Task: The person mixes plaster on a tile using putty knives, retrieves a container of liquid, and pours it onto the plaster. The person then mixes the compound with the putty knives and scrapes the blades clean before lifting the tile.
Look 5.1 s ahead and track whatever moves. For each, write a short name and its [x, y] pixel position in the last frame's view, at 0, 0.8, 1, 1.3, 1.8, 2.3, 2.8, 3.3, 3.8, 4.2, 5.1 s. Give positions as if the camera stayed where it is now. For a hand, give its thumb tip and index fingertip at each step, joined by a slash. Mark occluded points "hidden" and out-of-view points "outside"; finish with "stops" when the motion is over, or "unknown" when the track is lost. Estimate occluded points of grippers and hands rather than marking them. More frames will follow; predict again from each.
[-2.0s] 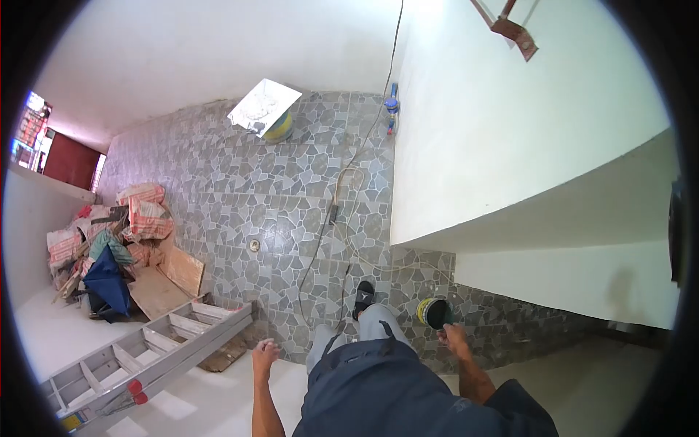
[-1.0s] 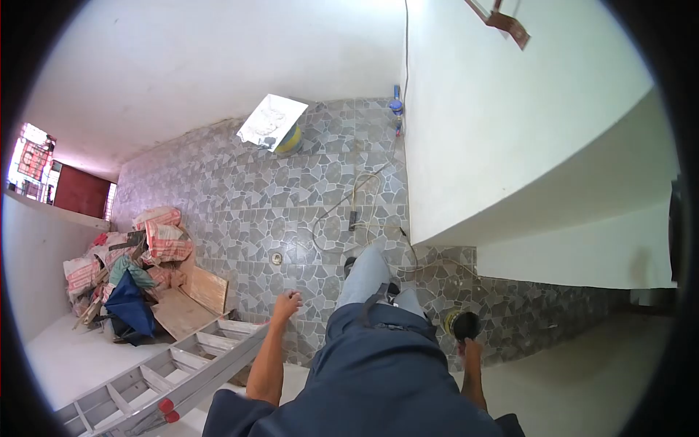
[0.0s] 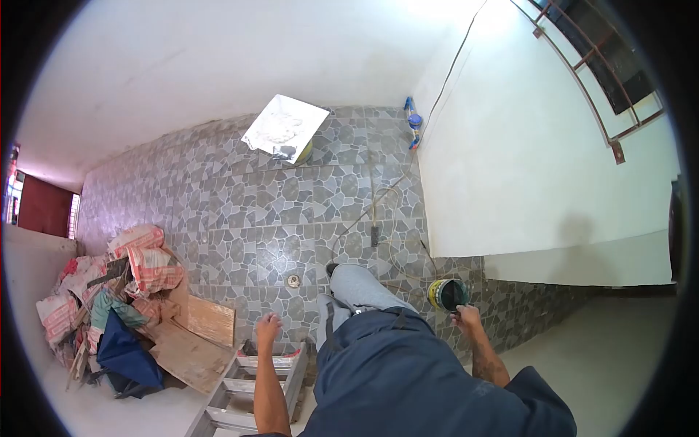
green and yellow plastic container: [447, 295] [442, 302] [446, 304] [444, 306] [440, 265] [430, 197] [315, 115] [226, 112] [217, 100] [226, 100] [273, 107]
left hand: [274, 316]/[277, 314] [285, 344]/[288, 344] [283, 334]/[286, 333] [268, 313]/[272, 312] [286, 336]/[289, 338] [278, 257]/[282, 260] [246, 149]/[249, 151] [213, 117]/[214, 116] [204, 100]/[212, 101] [216, 96]/[222, 95] [266, 100]/[272, 99]
right hand: [459, 307]/[456, 307] [451, 313]/[449, 313] [455, 316]/[453, 317] [452, 317]/[450, 318] [450, 276]/[448, 277] [440, 202]/[440, 207] [328, 115]/[328, 121] [233, 112]/[235, 119] [218, 100]/[218, 107] [235, 118]/[233, 126] [284, 153]/[283, 155]

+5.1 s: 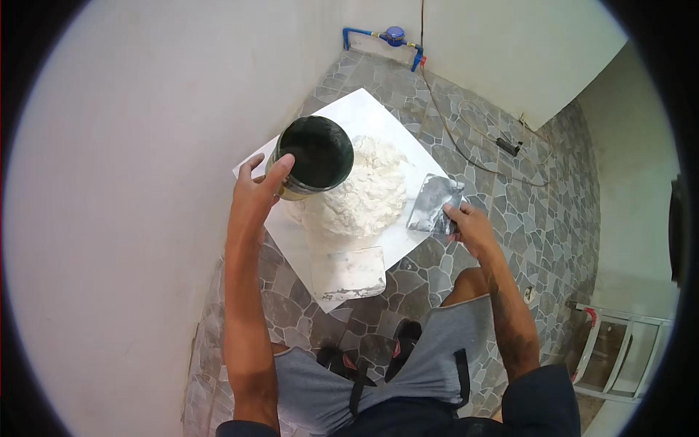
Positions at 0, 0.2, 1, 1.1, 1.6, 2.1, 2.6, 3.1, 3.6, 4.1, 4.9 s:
green and yellow plastic container: [311, 158] [307, 158] [305, 156] [308, 155] [322, 157] [340, 156] [344, 159] [337, 157] [339, 147] [332, 138] [294, 151]
gray metal putty knife with black grip: [436, 204] [437, 189] [373, 211] [377, 206] [371, 204] [391, 220] [417, 197] [411, 191] [410, 192] [379, 190] [366, 212]
left hand: [287, 158]/[264, 160] [284, 154]/[257, 154] [303, 152]/[261, 140] [307, 153]/[264, 138] [327, 157]/[275, 135] [350, 159]/[295, 127] [355, 163]/[301, 128] [346, 160]/[293, 128] [346, 148]/[296, 122] [320, 124]/[287, 123] [275, 143]/[249, 141]
right hand: [448, 206]/[444, 213] [449, 198]/[446, 193] [397, 212]/[399, 211] [401, 203]/[401, 203] [394, 208]/[397, 208] [418, 227]/[415, 223] [453, 215]/[434, 200] [448, 206]/[428, 192] [445, 207]/[426, 193] [416, 202]/[399, 194] [387, 210]/[391, 210]

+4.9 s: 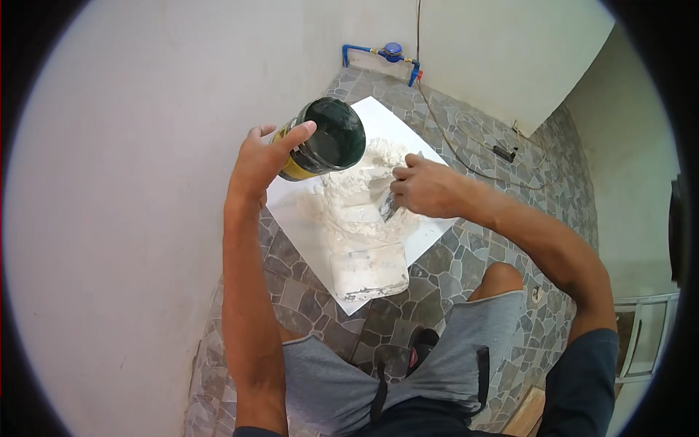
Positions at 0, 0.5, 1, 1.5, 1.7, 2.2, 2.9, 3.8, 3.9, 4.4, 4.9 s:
green and yellow plastic container: [322, 139] [326, 148] [345, 143] [345, 138] [348, 135] [344, 135] [360, 137] [357, 133] [348, 130] [241, 174] [225, 283]
gray metal putty knife with black grip: [389, 204] [379, 193] [412, 176] [403, 155] [395, 169] [394, 165] [414, 198] [422, 165] [411, 162] [385, 163] [351, 165]
left hand: [310, 124]/[272, 133] [320, 135]/[280, 134] [349, 132]/[301, 126] [355, 127]/[302, 121] [355, 126]/[302, 120] [356, 124]/[299, 117] [376, 136]/[317, 114] [361, 118]/[313, 122] [339, 114]/[305, 125] [205, 177]/[210, 183] [210, 295]/[219, 296]
right hand: [410, 201]/[413, 200] [404, 191]/[405, 190] [440, 179]/[434, 177] [422, 159]/[420, 158] [419, 170]/[415, 169] [424, 164]/[412, 164] [442, 203]/[433, 200] [453, 173]/[435, 166] [441, 171]/[423, 164] [409, 170]/[390, 165] [384, 162]/[371, 164]

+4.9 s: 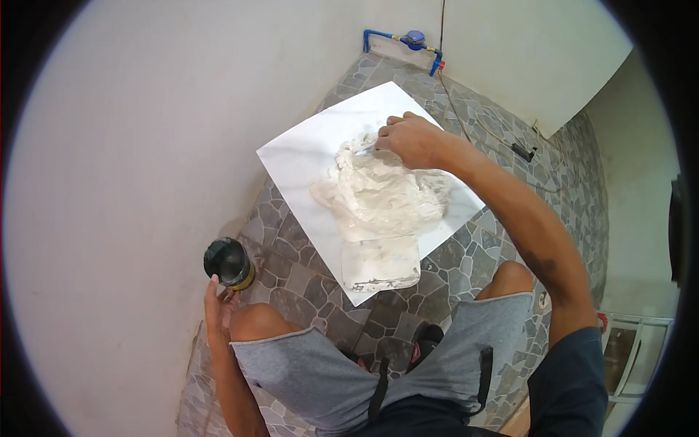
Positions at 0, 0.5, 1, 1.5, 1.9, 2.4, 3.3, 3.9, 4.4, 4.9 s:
green and yellow plastic container: [229, 264] [236, 289] [237, 296] [236, 299] stops
gray metal putty knife with black grip: [368, 150] [430, 173] [433, 150] [480, 171] [457, 202] [441, 142] [426, 156] [420, 132] [406, 156] [390, 124]
white plaster-coated putty knife: [381, 263] [381, 263] [381, 263] [381, 263] [381, 263] [381, 263] [379, 263] [367, 273] [352, 266] [286, 223]
left hand: [213, 276]/[223, 278] [238, 298]/[251, 298] [249, 300]/[260, 300] [252, 301]/[261, 301] [252, 306]/[259, 305] [202, 343]/[192, 339] [393, 284]/[403, 286] [379, 296]/[373, 289] [354, 278]/[343, 267] [275, 231]/[273, 212]
right hand: [403, 149]/[389, 149] [466, 176]/[443, 170] [463, 161]/[443, 153] [495, 170]/[486, 167] [463, 193]/[457, 192] [459, 140]/[461, 141] [452, 169]/[445, 159] [423, 124]/[416, 122] [438, 152]/[423, 147] [393, 110]/[385, 111]

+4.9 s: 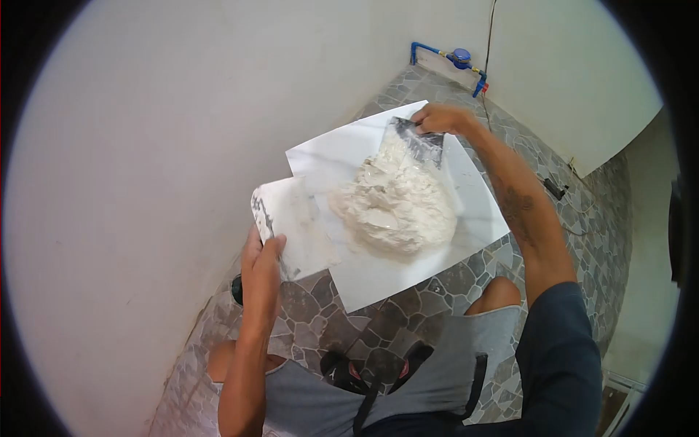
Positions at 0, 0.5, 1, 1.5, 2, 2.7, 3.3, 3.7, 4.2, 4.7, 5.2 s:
gray metal putty knife with black grip: [415, 144] [402, 170] [372, 130] [373, 157] [408, 202] [446, 179] [486, 254] [451, 245] [440, 210] [453, 255] [386, 252]
white plaster-coated putty knife: [295, 227] [290, 200] [281, 206] [285, 200] [310, 180] [432, 147] [412, 141] [414, 151] [437, 175] [407, 151] [395, 158]
left hand: [280, 234]/[283, 216] [270, 200]/[276, 187] [256, 209]/[262, 194] [262, 205]/[268, 190] [296, 177]/[300, 175] [424, 180]/[416, 170] [389, 152]/[389, 138] [392, 157]/[391, 146] [415, 190]/[417, 176] [384, 164]/[381, 146] [363, 166]/[368, 148]
right hand: [420, 131]/[413, 131] [433, 160]/[418, 160] [373, 115]/[364, 116] [379, 145]/[367, 147] [438, 209]/[423, 202] [452, 179]/[453, 186] [499, 258]/[498, 260] [462, 250]/[457, 247] [448, 206]/[444, 207] [466, 259]/[463, 259] [399, 253]/[399, 259]

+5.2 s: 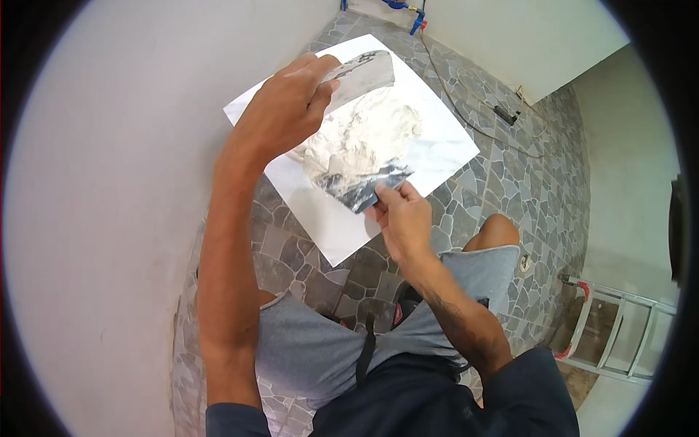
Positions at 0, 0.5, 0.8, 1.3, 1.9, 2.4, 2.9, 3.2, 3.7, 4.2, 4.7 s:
gray metal putty knife with black grip: [364, 186] [380, 143] [410, 154] [303, 81] [312, 192] [348, 105] [393, 88] [409, 84] [444, 176] [387, 157] [416, 142]
white plaster-coated putty knife: [360, 78] [379, 111] [340, 74] [200, 77] [123, 145] [211, 96] [338, 50] [391, 52] [364, 56] [388, 83] [375, 83]
left hand: [331, 84]/[332, 67] [357, 113]/[356, 98] [323, 74]/[319, 63] [169, 85]/[183, 75] [92, 168]/[107, 144] [183, 101]/[197, 88] [334, 72]/[325, 66] [392, 81]/[378, 70] [346, 65]/[339, 52] [366, 93]/[366, 77] [351, 91]/[353, 77]
right hand: [379, 184]/[381, 191] [388, 138]/[381, 141] [431, 155]/[424, 152] [319, 61]/[298, 64] [293, 176]/[298, 175] [377, 103]/[365, 106] [417, 81]/[416, 82] [412, 83]/[412, 90] [462, 174]/[460, 174] [404, 151]/[398, 146] [438, 150]/[430, 145]

